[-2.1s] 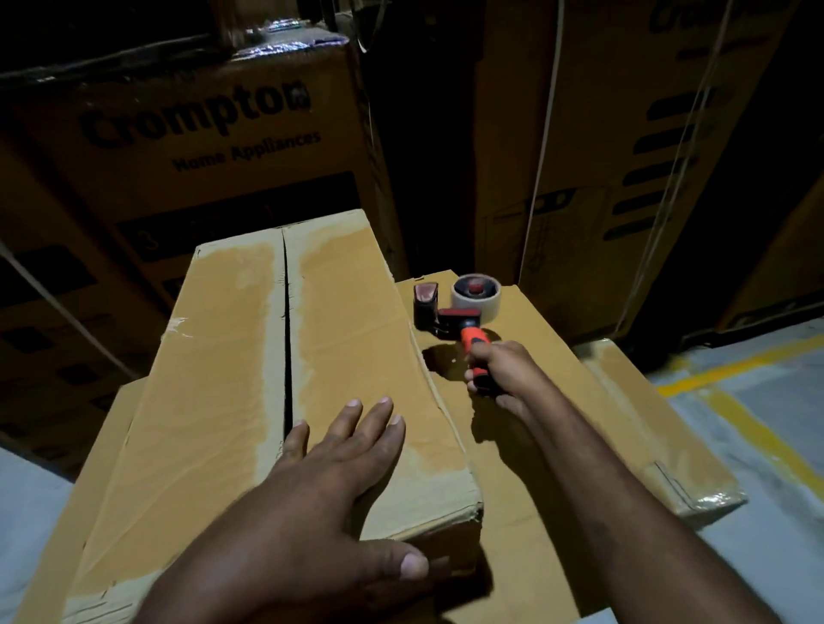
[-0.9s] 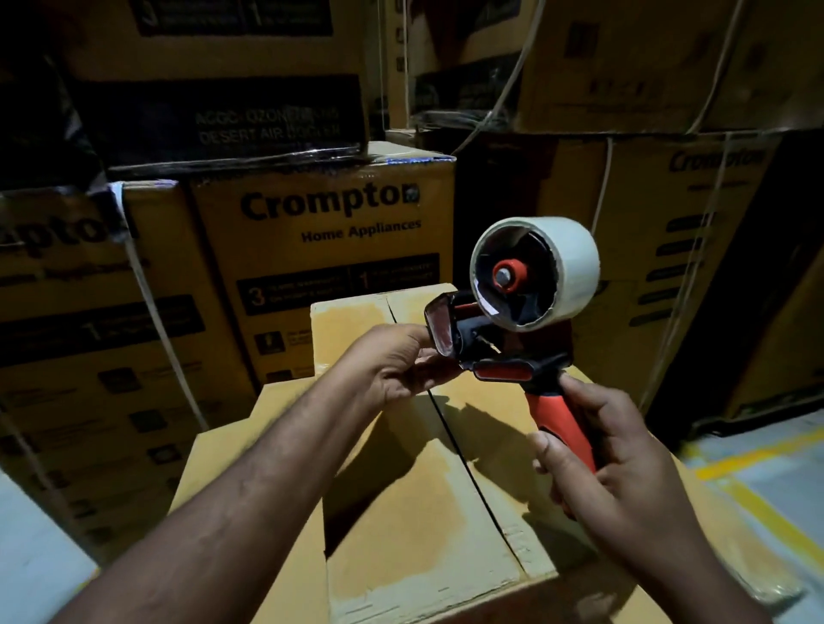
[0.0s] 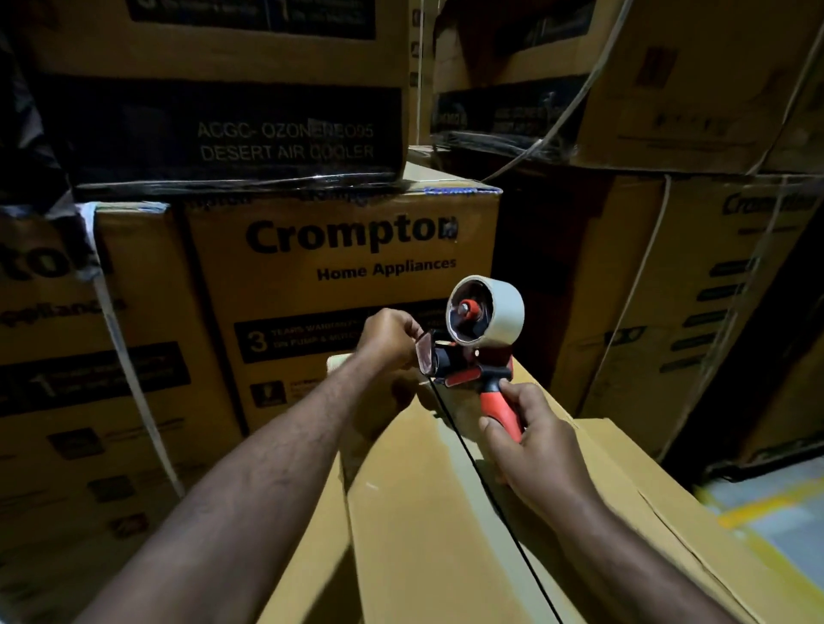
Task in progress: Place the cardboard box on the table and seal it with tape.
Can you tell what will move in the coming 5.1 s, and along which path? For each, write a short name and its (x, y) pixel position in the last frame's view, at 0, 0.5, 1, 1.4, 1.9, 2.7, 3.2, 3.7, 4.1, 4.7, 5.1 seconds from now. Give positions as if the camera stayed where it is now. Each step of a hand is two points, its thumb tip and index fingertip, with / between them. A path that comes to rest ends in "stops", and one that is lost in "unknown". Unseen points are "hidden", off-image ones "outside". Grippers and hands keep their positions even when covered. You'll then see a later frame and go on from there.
red and black tape dispenser: (479, 354) (441, 353) (446, 359) (448, 359) (452, 370) (487, 427) (521, 475) (603, 610) (649, 622) outside outside
left hand: (415, 351)/(422, 346) (408, 339)/(408, 327) (407, 343)/(415, 339) (423, 345)/(417, 357) (422, 343)/(413, 357) (445, 393)/(448, 374) (451, 399)/(451, 371) (458, 404)/(449, 371) outside outside outside
right hand: (484, 417)/(498, 381) (452, 411)/(463, 374) (456, 410)/(469, 375) (456, 411)/(469, 381) (471, 425)/(476, 388) (504, 500)/(514, 451) (542, 563)/(556, 491) outside outside outside outside

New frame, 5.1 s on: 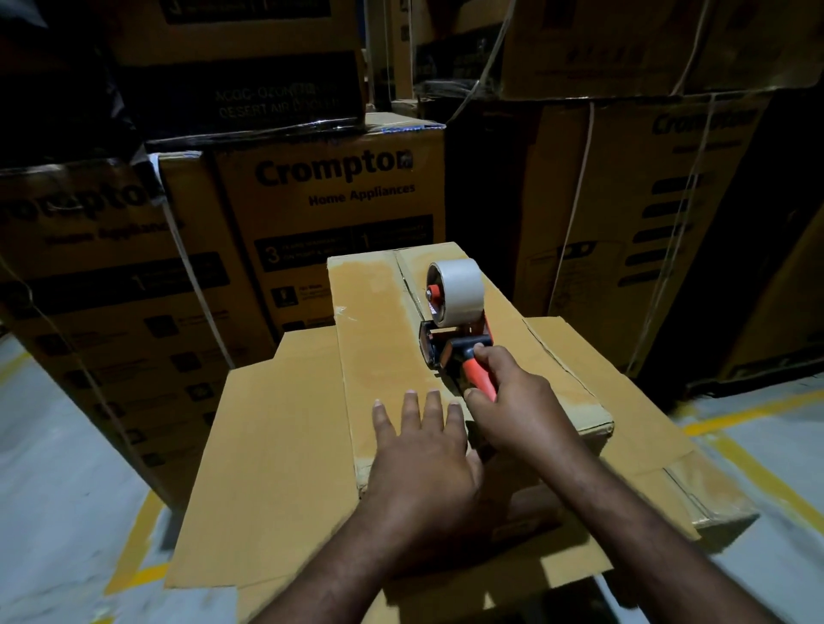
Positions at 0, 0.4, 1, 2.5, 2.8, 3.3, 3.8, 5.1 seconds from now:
red and black tape dispenser: (456, 332) (456, 333) (484, 366) (488, 410) (493, 431) (480, 452) (510, 502) (530, 547)
left hand: (476, 443)/(456, 393) (482, 450)/(482, 409) (483, 465)/(490, 438) (456, 463)/(467, 419) (479, 458)/(501, 401) (443, 478)/(478, 442) (443, 463)/(492, 415) (461, 446)/(489, 388)
right hand: (470, 384)/(476, 340) (471, 380)/(473, 335) (511, 424)/(505, 375) (509, 507)/(514, 416) (505, 537)/(519, 437) (504, 561)/(526, 462) (530, 621)/(544, 512) outside/(576, 565)

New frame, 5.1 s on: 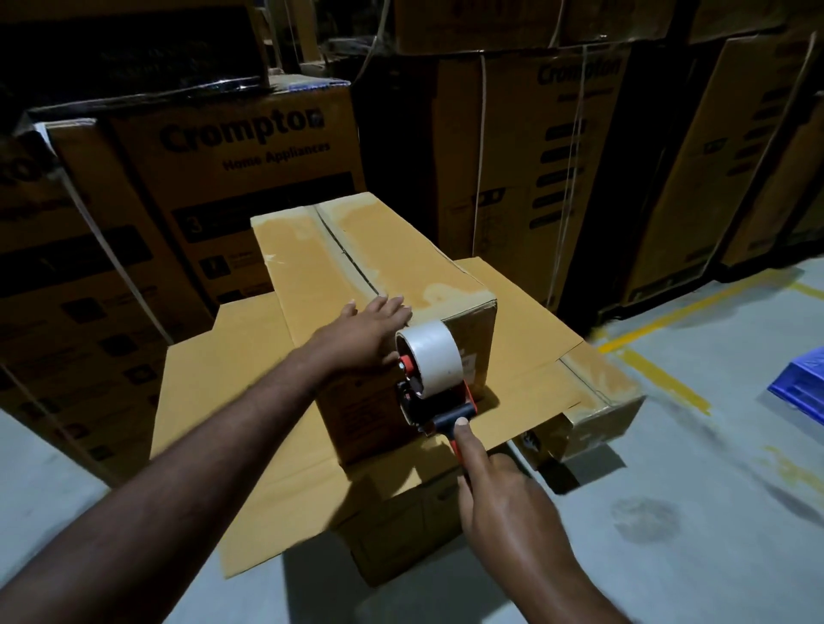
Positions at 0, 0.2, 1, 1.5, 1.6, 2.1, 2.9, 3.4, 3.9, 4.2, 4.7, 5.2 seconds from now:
red and black tape dispenser: (435, 392) (426, 391) (428, 388) (420, 387) (419, 386) (420, 432) (466, 327) (407, 265) (342, 255) (322, 248) (283, 260) (284, 245)
brown boAt cardboard box: (377, 306) (377, 306) (377, 306) (377, 306) (377, 306) (377, 306) (357, 311) (357, 310) (337, 315) (338, 315) (349, 295) (349, 295)
left hand: (388, 350)/(406, 302) (372, 331)/(396, 294) (390, 343)/(390, 297) (378, 361)/(386, 300) (378, 351)/(387, 298) (391, 391)/(387, 316) (371, 351)/(373, 306) (373, 359)/(370, 305) (265, 309)/(256, 299) (252, 322)/(239, 296) (192, 284)/(213, 293) (199, 242)/(248, 274)
right hand: (456, 464)/(466, 395) (441, 460)/(452, 398) (423, 451)/(440, 405) (418, 447)/(432, 401) (419, 451)/(433, 403) (405, 490)/(422, 445) (454, 397)/(482, 347) (402, 332)/(426, 284) (352, 317)/(368, 268) (344, 304)/(349, 260) (337, 303)/(316, 255) (343, 292)/(318, 241)

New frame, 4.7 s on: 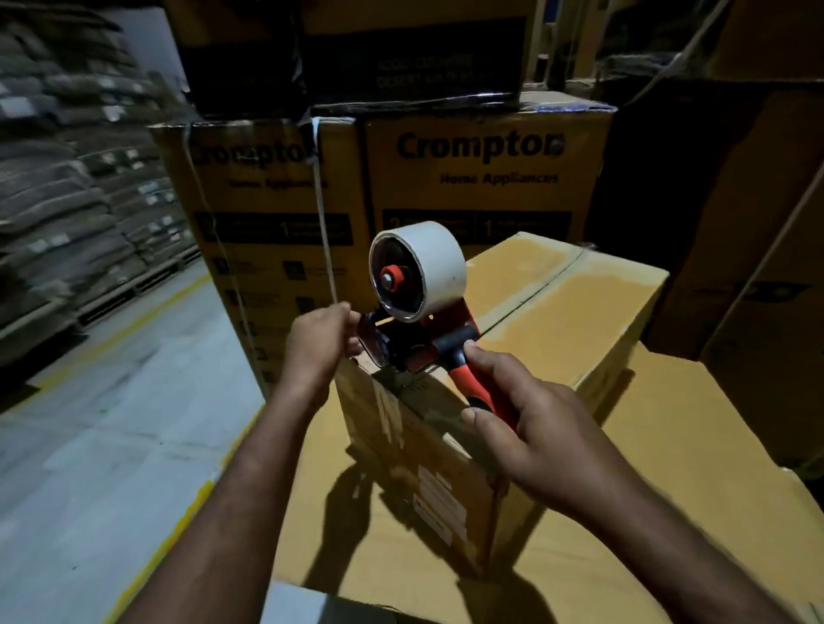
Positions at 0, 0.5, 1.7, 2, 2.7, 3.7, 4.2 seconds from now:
red and black tape dispenser: (425, 328) (432, 312) (365, 314) (361, 334) (377, 346) (417, 386) (412, 348)
left hand: (343, 304)/(359, 317) (357, 271)/(395, 313) (307, 329)/(316, 312) (310, 339)/(321, 319) (333, 369)/(309, 347) (353, 343)/(319, 332) (378, 338)/(374, 363)
right hand: (466, 409)/(467, 336) (480, 399)/(477, 320) (413, 381)/(401, 322) (412, 410)/(389, 342) (426, 426)/(407, 358) (480, 448)/(465, 357) (443, 419)/(431, 347)

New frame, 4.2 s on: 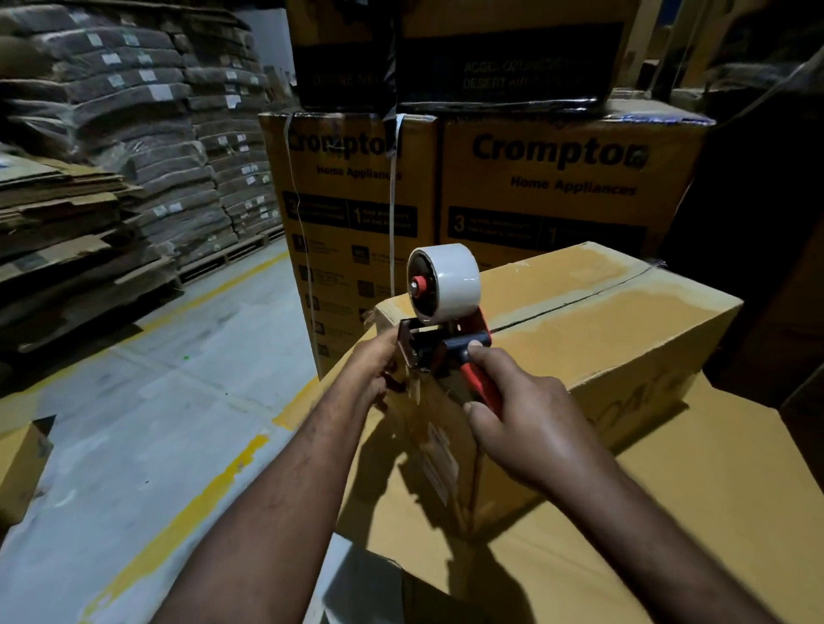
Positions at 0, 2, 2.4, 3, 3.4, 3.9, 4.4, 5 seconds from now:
red and black tape dispenser: (447, 328) (432, 385) (428, 396) (464, 474) (485, 510) (479, 499) (476, 493) (472, 500)
brown boAt cardboard box: (547, 360) (516, 351) (517, 355) (520, 361) stops
left hand: (422, 321)/(415, 345) (443, 331)/(448, 298) unknown
right hand: (465, 396)/(464, 330) (461, 477)/(471, 383) (454, 497)/(470, 402) (475, 611)/(504, 536) outside/(500, 562) outside/(495, 548) (441, 598)/(478, 531) (446, 617)/(490, 538)

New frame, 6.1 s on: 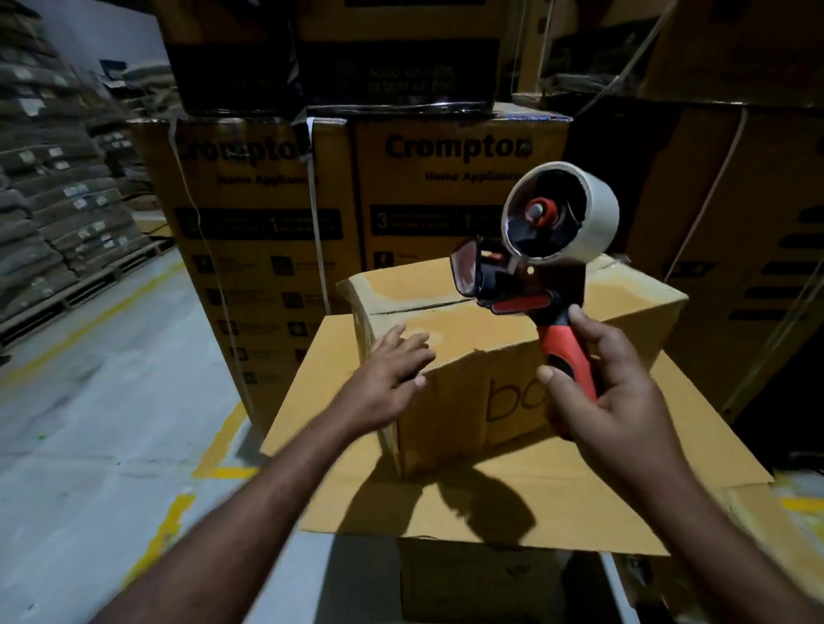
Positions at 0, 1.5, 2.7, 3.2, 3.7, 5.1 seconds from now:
red and black tape dispenser: (541, 280) (432, 271) (440, 272) (467, 246) (534, 248) (679, 248)
brown boAt cardboard box: (509, 354) (538, 312) (488, 268) stops
left hand: (423, 371)/(433, 342) (382, 311)/(387, 309) (369, 275)/(340, 265) (351, 276)/(339, 255) (373, 264)/(372, 248) (633, 284)/(625, 291)
right hand: (542, 375)/(567, 308) (433, 339)/(449, 294) (436, 338)/(453, 296) (467, 311)/(487, 269) (525, 309)/(549, 271) (670, 301)/(696, 269)

